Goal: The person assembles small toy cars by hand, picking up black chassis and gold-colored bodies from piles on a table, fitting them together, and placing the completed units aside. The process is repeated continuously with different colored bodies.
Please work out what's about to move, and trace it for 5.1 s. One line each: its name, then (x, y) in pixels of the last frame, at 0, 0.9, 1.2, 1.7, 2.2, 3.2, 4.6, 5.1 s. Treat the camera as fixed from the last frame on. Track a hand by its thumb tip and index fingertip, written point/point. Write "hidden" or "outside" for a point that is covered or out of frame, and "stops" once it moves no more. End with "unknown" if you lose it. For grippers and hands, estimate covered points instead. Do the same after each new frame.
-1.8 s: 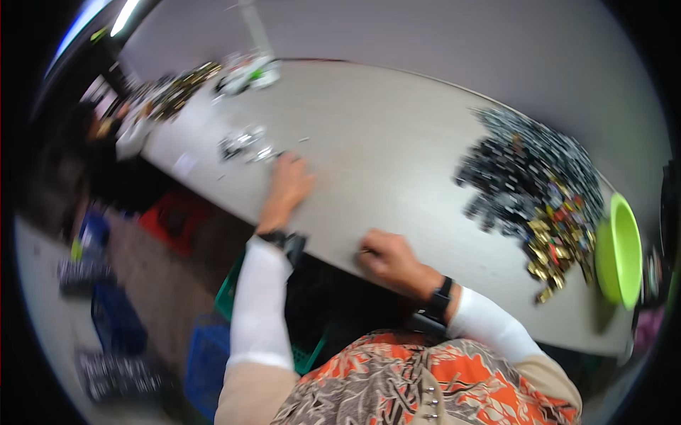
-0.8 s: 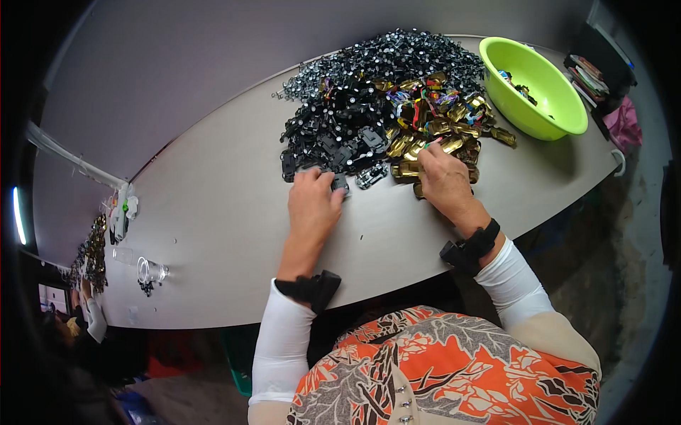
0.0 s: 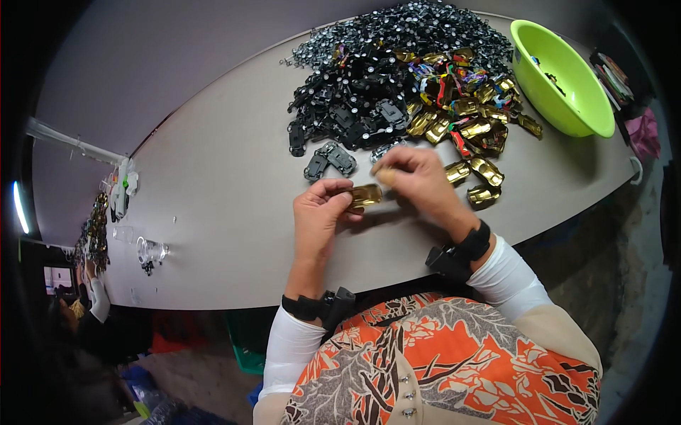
black toy car chassis: (340, 159) (340, 159) (349, 164) (348, 181) (352, 189) (350, 203) (357, 217) (362, 223)
blue and gold car body: (365, 195) (367, 187) (386, 161) (373, 174) (368, 181) (369, 185) (361, 206) (359, 209)
left hand: (348, 194)/(350, 184) (367, 196)/(369, 197) (334, 159)/(343, 146) (349, 182)/(346, 175) (356, 203)/(350, 182) (349, 210)/(340, 178) (361, 217)/(351, 183) (354, 216)/(353, 187)
right hand: (379, 177)/(381, 173) (371, 196)/(368, 181) (388, 167)/(388, 156) (381, 179)/(377, 170) (376, 190)/(371, 176) (373, 196)/(374, 173) (370, 216)/(356, 196) (364, 219)/(357, 199)

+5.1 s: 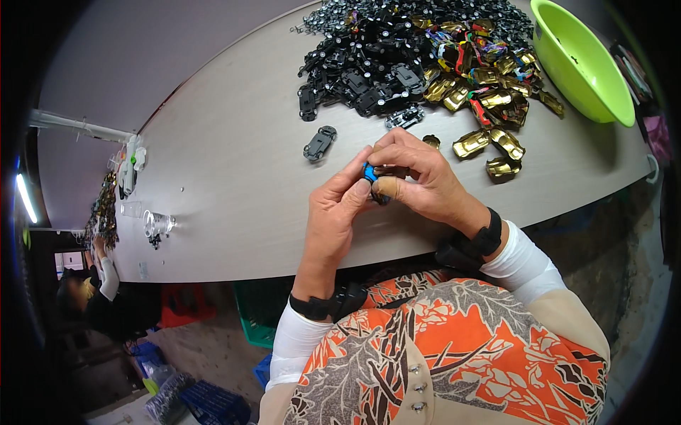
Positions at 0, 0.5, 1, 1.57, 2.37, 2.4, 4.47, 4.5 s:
black toy car chassis: (376, 189) (365, 194) (365, 198) (356, 194) (367, 209) (368, 209) (266, 167) (266, 167)
blue and gold car body: (372, 174) (370, 186) (367, 193) (357, 197) (368, 203) (369, 204) (268, 169) (268, 169)
black toy car chassis: (319, 143) (319, 143) (319, 143) (319, 143) (319, 143) (319, 143) (355, 161) (360, 164)
small metal hand tool: hidden (387, 185) (395, 185) (388, 186) (384, 202) (383, 203) hidden hidden
left hand: (367, 182)/(366, 152) (379, 199)/(376, 183) (379, 203)/(379, 193) (357, 192)/(354, 179) (379, 213)/(379, 203) (380, 214)/(379, 203) (354, 162)/(350, 138) (362, 165)/(359, 142)
right hand: (378, 185)/(370, 164) (393, 189)/(393, 190) (386, 190)/(388, 187) (392, 194)/(378, 187) (394, 204)/(387, 204) (394, 206)/(386, 205) (434, 149)/(435, 139) (431, 151)/(430, 139)

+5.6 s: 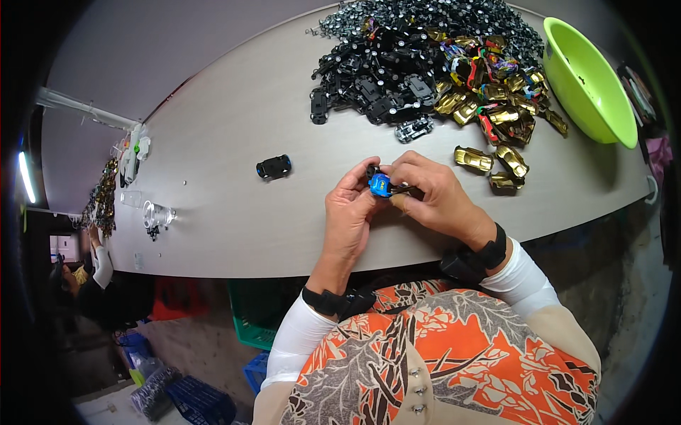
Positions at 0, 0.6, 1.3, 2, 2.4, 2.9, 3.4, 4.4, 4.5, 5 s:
black toy car chassis: (372, 175) (377, 185) (373, 182) (378, 189) (387, 190) (381, 195) (384, 203) (386, 199) (388, 202) (386, 211)
blue and gold car body: (382, 186) (384, 180) (394, 166) (382, 181) (388, 179) (388, 188) (387, 199) (387, 192) (390, 195) (390, 206)
small metal hand tool: hidden hidden hidden hidden hidden (408, 185) (410, 194) (404, 193) (404, 197) (403, 208)
left hand: (381, 185)/(375, 159) (381, 189)/(379, 160) (367, 186)/(368, 157) (383, 197)/(380, 164) (386, 191)/(385, 163) (389, 202)/(389, 189) (397, 209)/(399, 200) (392, 202)/(396, 193) (395, 208)/(397, 197) (401, 219)/(403, 211)
right hand: (396, 196)/(393, 181) (399, 194)/(394, 172) (398, 184)/(397, 144) (395, 197)/(383, 173) (395, 194)/(390, 172) (415, 187)/(413, 189) (406, 198)/(401, 195) (412, 194)/(408, 186) (411, 197)/(406, 188) (404, 211)/(399, 208)

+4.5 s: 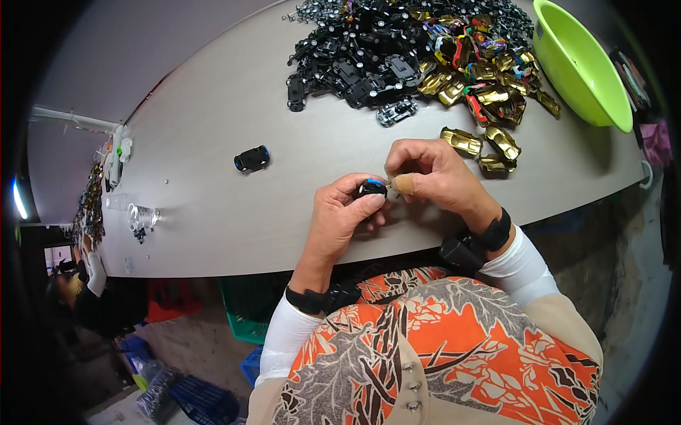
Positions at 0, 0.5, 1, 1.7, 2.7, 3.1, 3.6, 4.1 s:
black toy car chassis: (371, 190) (370, 200) (307, 188) (258, 173) stops
blue and gold car body: (373, 183) (375, 194) (316, 180) (260, 175) stops
black and silver car chassis: (396, 112) (396, 112) (396, 112) (391, 117) (384, 169) (388, 176) (387, 169) (389, 155)
gold car body with silver-blue top: (461, 141) (461, 141) (461, 141) (449, 144) (410, 154) (409, 159) (396, 151) (412, 135)
left hand: (380, 196)/(382, 184) (387, 207)/(389, 199) (319, 192)/(319, 179) (383, 128)/(379, 121) (379, 152)/(380, 155) (389, 164)/(383, 150) (389, 148)/(391, 138) (394, 160)/(385, 127)
right hand: (396, 184)/(391, 175) (391, 199)/(385, 195) (394, 191)/(385, 185) (462, 147)/(457, 139) (409, 155)/(409, 130) (419, 149)/(419, 129) (405, 167)/(400, 145) (422, 139)/(424, 122)

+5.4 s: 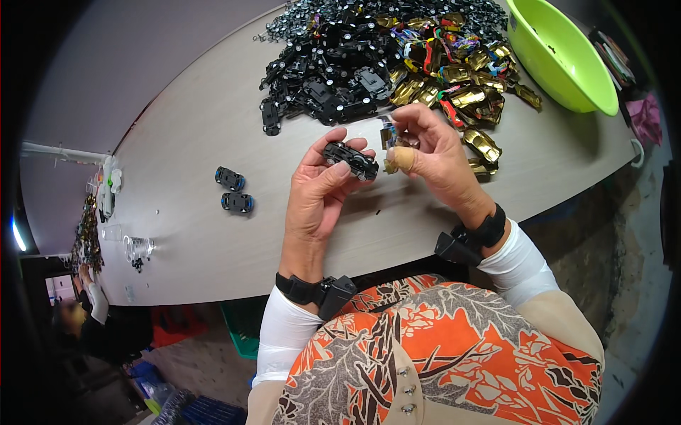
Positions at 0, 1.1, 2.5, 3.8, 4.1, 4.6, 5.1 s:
black and silver car chassis: (350, 160) (360, 162) (375, 192) (359, 185) (353, 179) (370, 186) (371, 195)
gold car body with silver-blue top: (388, 141) (364, 157) (380, 187) (366, 179) (355, 181) (373, 179) (377, 190)
small metal hand tool: hidden hidden hidden (389, 166) (382, 183) (389, 176) (390, 185)
left hand: (348, 163)/(342, 130) (365, 174)/(361, 145) (370, 182)/(374, 169) (363, 187)/(370, 168) (358, 176)/(350, 157) (380, 193)/(381, 181) (384, 204)/(388, 195)
right hand: (390, 154)/(390, 120) (377, 177)/(367, 149) (384, 177)/(383, 161) (398, 168)/(386, 160) (387, 188)/(376, 187) (395, 178)/(388, 172) (394, 194)/(388, 186)

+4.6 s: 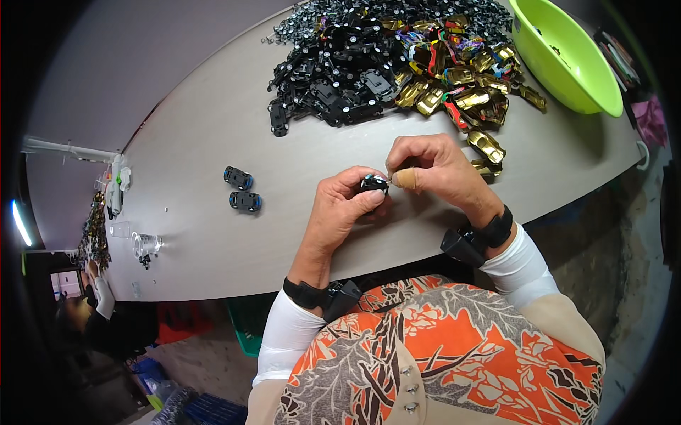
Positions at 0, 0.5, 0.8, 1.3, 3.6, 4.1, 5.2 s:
black and silver car chassis: (372, 187) (373, 196) (373, 192) (274, 187) (208, 196) stops
gold car body with silver-blue top: (376, 181) (380, 191) (376, 187) (278, 183) (210, 198) stops
black toy car chassis: hidden hidden hidden hidden (333, 161) (353, 176) (363, 185)
red and yellow car body: hidden hidden hidden hidden (362, 174) (375, 143) (370, 159)
left hand: (382, 194)/(384, 182) (387, 205)/(390, 196) (389, 199)/(393, 195) (281, 196)/(276, 178) (351, 170)/(344, 159) (371, 177)/(356, 167) (356, 166)/(360, 159)
right hand: (398, 179)/(390, 173) (397, 195)/(391, 188) (392, 186)/(392, 183) (423, 135)/(406, 124) (384, 170)/(370, 161) (382, 143)/(385, 135) (380, 172)/(375, 151)

